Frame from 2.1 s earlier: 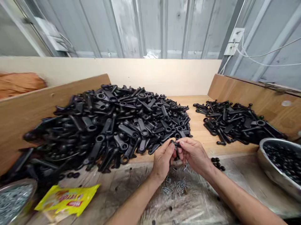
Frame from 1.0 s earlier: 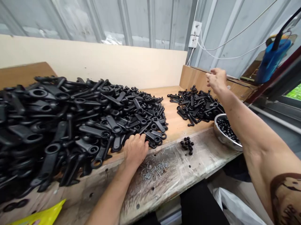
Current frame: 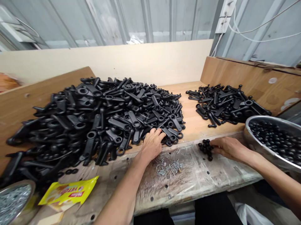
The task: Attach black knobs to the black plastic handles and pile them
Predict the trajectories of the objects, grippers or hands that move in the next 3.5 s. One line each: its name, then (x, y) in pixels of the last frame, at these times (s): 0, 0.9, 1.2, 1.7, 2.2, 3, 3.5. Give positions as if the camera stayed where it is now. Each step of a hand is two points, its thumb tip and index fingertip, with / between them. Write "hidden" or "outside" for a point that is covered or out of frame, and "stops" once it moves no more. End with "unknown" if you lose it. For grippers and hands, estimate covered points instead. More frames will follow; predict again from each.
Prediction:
black plastic handle: hidden (149, 134) (150, 134) (146, 136) (148, 135) (158, 134) hidden
black ball knob: hidden (170, 129) (168, 137) (157, 143) (156, 145) hidden hidden
left hand: (158, 141)/(165, 137) (145, 123)/(153, 124) (148, 124)/(150, 121) stops
right hand: (215, 149)/(215, 151) (172, 130)/(169, 128) (169, 139)/(166, 136) (159, 146)/(154, 142) (158, 146)/(155, 143) (159, 148)/(159, 152) (212, 85)/(214, 84)

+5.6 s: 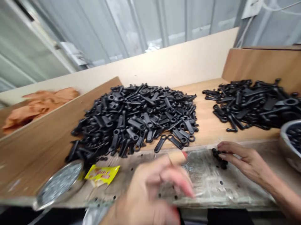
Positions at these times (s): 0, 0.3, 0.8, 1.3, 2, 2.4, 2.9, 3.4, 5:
black plastic handle: hidden hidden (195, 125) (173, 140) (168, 139) (176, 139) (173, 143) (175, 143) hidden
black ball knob: hidden hidden hidden hidden (193, 127) (195, 126) (179, 138) (180, 140) hidden
right hand: (222, 155)/(217, 151) (231, 154)/(225, 151) (237, 153)/(230, 152) unknown

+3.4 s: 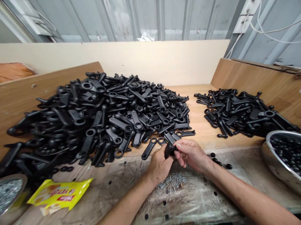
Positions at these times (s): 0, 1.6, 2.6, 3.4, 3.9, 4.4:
black plastic handle: hidden hidden (145, 144) (161, 149) (163, 149) (162, 143)
black ball knob: hidden (232, 169) hidden (176, 141) (181, 139) (179, 141)
right hand: (178, 145)/(174, 149) (261, 137)/(255, 133) unknown

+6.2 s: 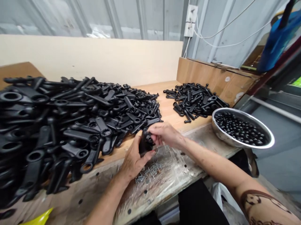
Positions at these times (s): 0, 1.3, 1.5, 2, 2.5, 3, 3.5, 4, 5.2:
black plastic handle: hidden (147, 151) (147, 150) (135, 144) (135, 142) (140, 140) (142, 142) (143, 142) hidden
black ball knob: hidden hidden hidden (171, 134) (143, 137) (146, 138) (146, 139) (148, 139) hidden
left hand: (150, 148)/(144, 135) (143, 155)/(145, 152) (141, 156)/(142, 155) (140, 147)/(141, 145) (139, 145)/(142, 141) (139, 146)/(140, 135) (141, 148)/(141, 137) (143, 149)/(142, 137) unknown
right hand: (152, 130)/(153, 134) (190, 143)/(187, 145) (191, 144)/(190, 144) (173, 136)/(171, 134) (145, 140)/(142, 136) (146, 137)/(144, 137) (147, 136)/(145, 137) (149, 136)/(147, 138) unknown

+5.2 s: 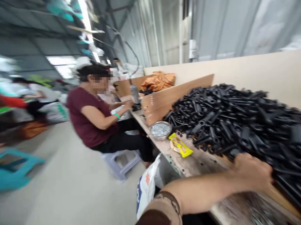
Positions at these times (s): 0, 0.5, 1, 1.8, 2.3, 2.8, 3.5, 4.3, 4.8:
black plastic handle: hidden hidden hidden (291, 190) (294, 192) (295, 189) (291, 189) (295, 197) hidden

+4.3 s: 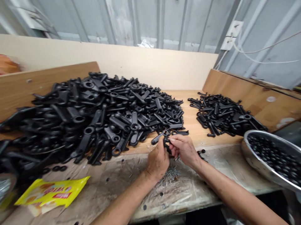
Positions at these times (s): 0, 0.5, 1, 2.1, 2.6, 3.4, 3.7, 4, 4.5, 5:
black plastic handle: (166, 145) (221, 89) hidden hidden hidden hidden hidden hidden hidden hidden
black ball knob: (171, 143) (229, 84) hidden hidden hidden hidden hidden hidden hidden hidden
black plastic handle: (171, 152) (171, 152) (171, 152) (155, 138) (163, 141) (162, 144) (163, 147) (164, 145) (221, 96) hidden
black ball knob: hidden hidden hidden (172, 145) (176, 142) (170, 142) (169, 143) (171, 143) (228, 96) hidden
left hand: (165, 148)/(164, 137) (151, 137)/(147, 135) (155, 143)/(158, 138) (161, 140)/(160, 134) (165, 146)/(163, 132) (164, 151)/(169, 143) (164, 148)/(165, 140) (166, 147)/(165, 136) (152, 140)/(151, 129) (161, 144)/(163, 144)
right hand: (171, 140)/(170, 144) (228, 84)/(229, 81) unknown

